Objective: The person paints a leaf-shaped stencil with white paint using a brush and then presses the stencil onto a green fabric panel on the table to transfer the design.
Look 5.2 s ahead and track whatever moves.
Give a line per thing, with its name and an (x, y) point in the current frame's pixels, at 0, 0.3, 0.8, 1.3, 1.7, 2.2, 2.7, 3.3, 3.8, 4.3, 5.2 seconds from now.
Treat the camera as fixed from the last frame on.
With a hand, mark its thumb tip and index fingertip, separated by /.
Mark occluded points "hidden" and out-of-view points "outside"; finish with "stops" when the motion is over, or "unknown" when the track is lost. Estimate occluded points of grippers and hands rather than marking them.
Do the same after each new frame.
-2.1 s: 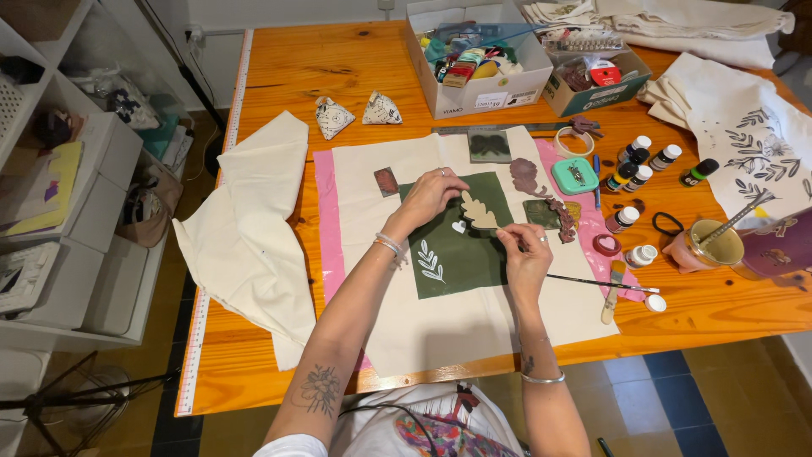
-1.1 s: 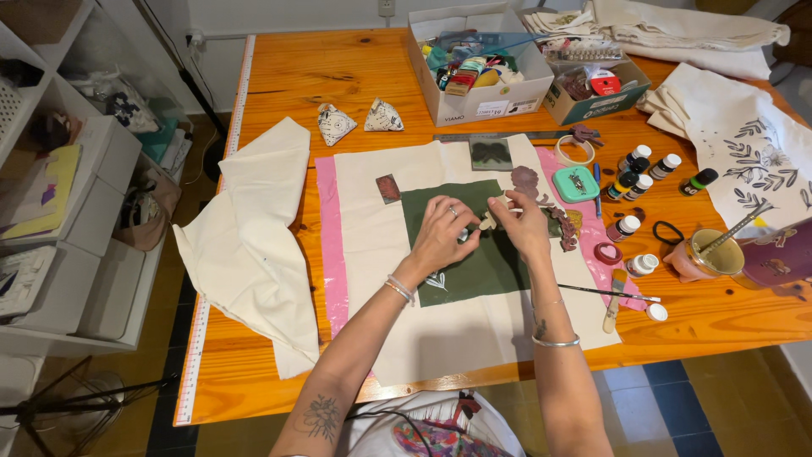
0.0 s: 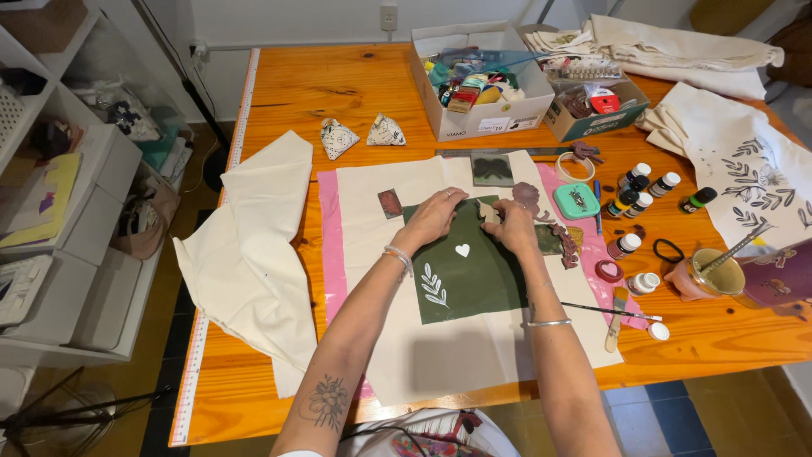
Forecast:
left hand: (454, 214)/(466, 199) (446, 217)/(462, 195) (457, 210)/(474, 200) (457, 208)/(474, 201) (454, 207)/(471, 201) (465, 213)/(480, 208) (474, 218)/(485, 220) (473, 224)/(486, 220) (483, 233)/(499, 212) (481, 236)/(497, 216) (477, 234)/(497, 218)
right hand: (484, 226)/(493, 206) (488, 227)/(493, 207) (489, 227)/(493, 206) (489, 227)/(494, 207) (488, 227)/(495, 207) (488, 227)/(494, 206) (487, 224)/(494, 213) (469, 242)/(490, 222) (467, 246)/(489, 223) (466, 254)/(487, 233) (466, 250)/(485, 232)

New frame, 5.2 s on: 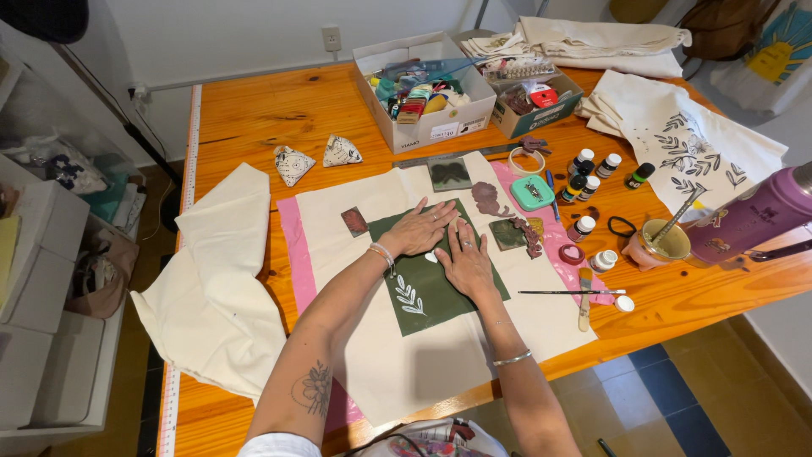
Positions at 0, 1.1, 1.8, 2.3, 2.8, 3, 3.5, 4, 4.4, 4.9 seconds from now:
leaf-shaped stencil stamp: hidden hidden (459, 226) (449, 191) (435, 213) (450, 235) (492, 263) (496, 265) (497, 261) (501, 255)
thin black paintbrush: (571, 292) (571, 292) (571, 292) (571, 292) (571, 292) (571, 295) (692, 268) (653, 236) (656, 234) (691, 253)
left hand: (443, 231)/(460, 213) (442, 233)/(462, 218) (457, 239)/(468, 229) (461, 204)/(464, 178) (422, 209)/(432, 200) (436, 232)/(443, 224) (483, 261)/(494, 251) (489, 263)/(496, 249) (488, 259)/(495, 245) (492, 258)/(504, 240)
right hand: (435, 247)/(451, 228) (437, 249)/(454, 229) (473, 244)/(486, 225) (532, 261)/(536, 239) (569, 292)/(559, 289) (568, 291)/(560, 291) (689, 259)/(697, 273) (632, 236)/(646, 239) (632, 237)/(642, 241) (680, 249)/(692, 251)

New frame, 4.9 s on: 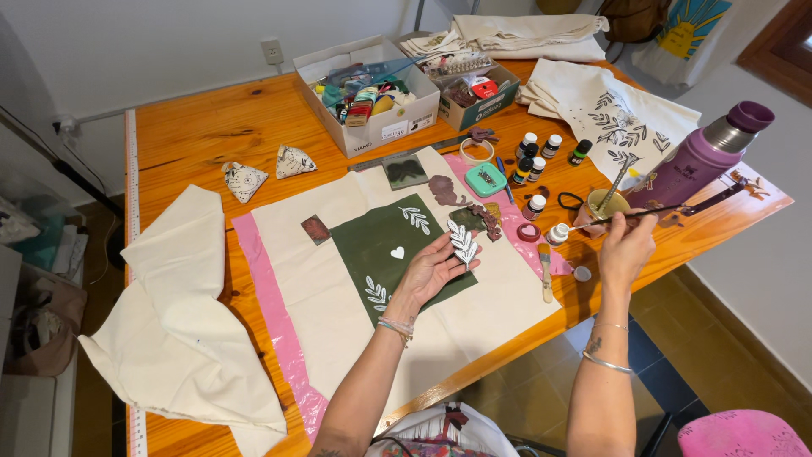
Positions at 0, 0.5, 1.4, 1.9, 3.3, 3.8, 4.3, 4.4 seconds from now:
leaf-shaped stencil stamp: (462, 242) (468, 237) (513, 236) (523, 240) stops
thin black paintbrush: (631, 216) (627, 248) (632, 262) (623, 237) (626, 227) (627, 215) stops
left hand: (454, 246)/(463, 228) (458, 244)/(465, 225) (505, 244)/(512, 229) stops
right hand: (622, 215)/(632, 214) (628, 239)/(631, 248) (629, 258)/(635, 259) (596, 238)/(603, 225) (592, 233)/(597, 225) (592, 222)/(598, 213) (610, 216)/(615, 207) (597, 217)/(602, 207)

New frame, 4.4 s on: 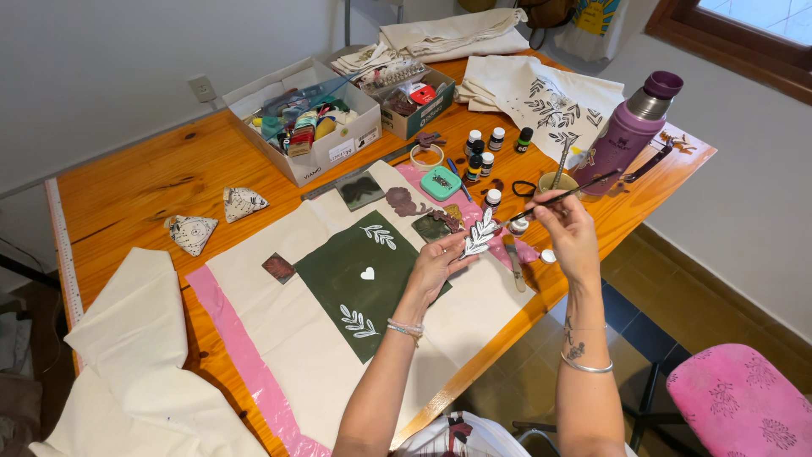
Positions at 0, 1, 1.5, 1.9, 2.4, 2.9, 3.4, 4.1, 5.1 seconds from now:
leaf-shaped stencil stamp: (480, 234) (479, 239) (479, 239) (479, 242) (479, 243) (480, 241) (477, 237) (474, 233) (460, 218)
thin black paintbrush: (560, 198) (546, 175) (544, 179) (529, 179) (529, 180) (540, 181) (551, 187) (559, 196) (513, 247)
left hand: (466, 242)/(471, 231) (467, 245)/(472, 234) (466, 244)/(472, 234) (466, 246)/(472, 237) (466, 246)/(471, 238) (465, 246)/(472, 237) (463, 244)/(469, 234) (460, 241)/(466, 231) (449, 231)/(451, 223)
right hand: (539, 205)/(541, 195) (530, 189)/(530, 177) (526, 196)/(525, 183) (512, 197)/(509, 184) (511, 196)/(509, 183) (520, 195)/(520, 182) (536, 193)/(539, 182) (543, 193)/(548, 190) (493, 234)/(503, 240)

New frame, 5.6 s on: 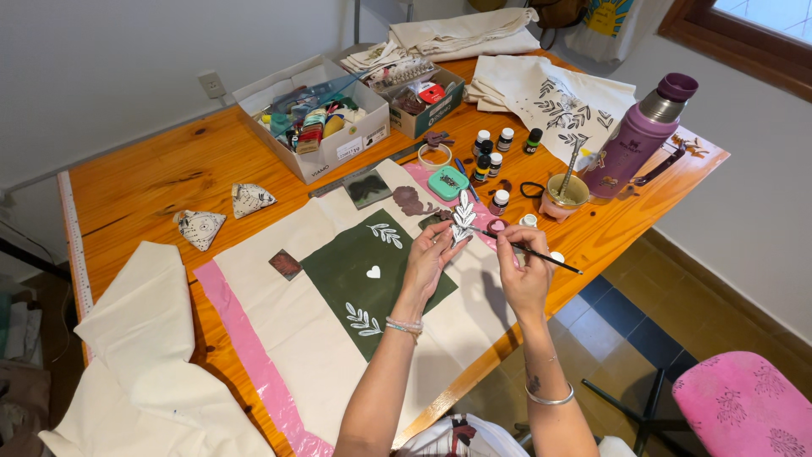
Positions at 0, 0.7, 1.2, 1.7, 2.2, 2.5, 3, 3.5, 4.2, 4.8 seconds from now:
leaf-shaped stencil stamp: (462, 217) (457, 214) (459, 214) (460, 216) (460, 217) (457, 215) (458, 215) (487, 234) (489, 235) (480, 224)
thin black paintbrush: (525, 249) (530, 247) (520, 243) (523, 240) (514, 239) (514, 242) (537, 219) (581, 200) (588, 200) (541, 206)
left hand: (450, 231)/(452, 224) (446, 230)/(447, 222) (449, 227)/(450, 219) (451, 228)/(451, 218) (449, 230)/(449, 222) (446, 229)/(446, 221) (448, 227)/(449, 219) (476, 244)/(477, 238) (478, 245)/(478, 238) (469, 237)/(470, 229)
right hand: (501, 234)/(510, 241) (506, 230)/(513, 238) (499, 228)/(506, 236) (501, 222)/(508, 229) (496, 225)/(500, 231) (493, 230)/(497, 234) (519, 217)/(526, 214) (570, 198)/(571, 200) (584, 197)/(583, 194) (528, 203)/(526, 207)

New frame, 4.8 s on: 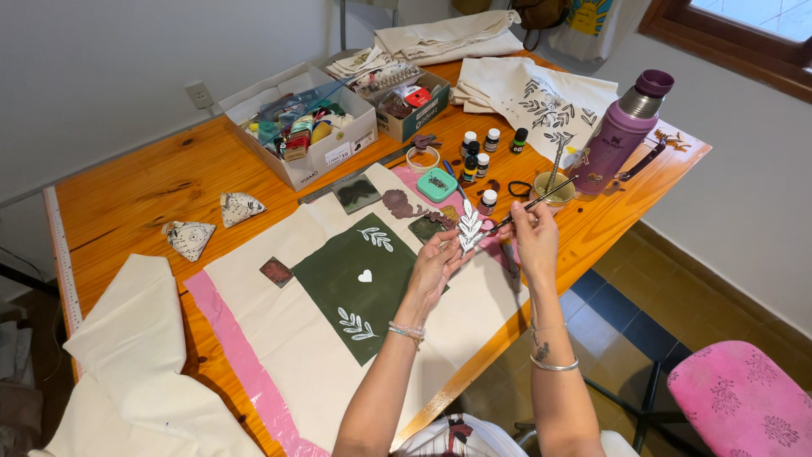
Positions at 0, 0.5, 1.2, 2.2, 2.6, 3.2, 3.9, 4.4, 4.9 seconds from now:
thin black paintbrush: (529, 206) (536, 203) (524, 200) (509, 193) (529, 182) (551, 207) (570, 203) (560, 188) (562, 186)
right hand: (516, 203)/(514, 208) (525, 197)/(525, 202) (507, 202)/(510, 203) (489, 204)/(492, 204) (516, 181)/(516, 183) (544, 197)/(549, 201) (556, 205)/(561, 204) (548, 193)/(554, 189) (554, 190)/(560, 185)

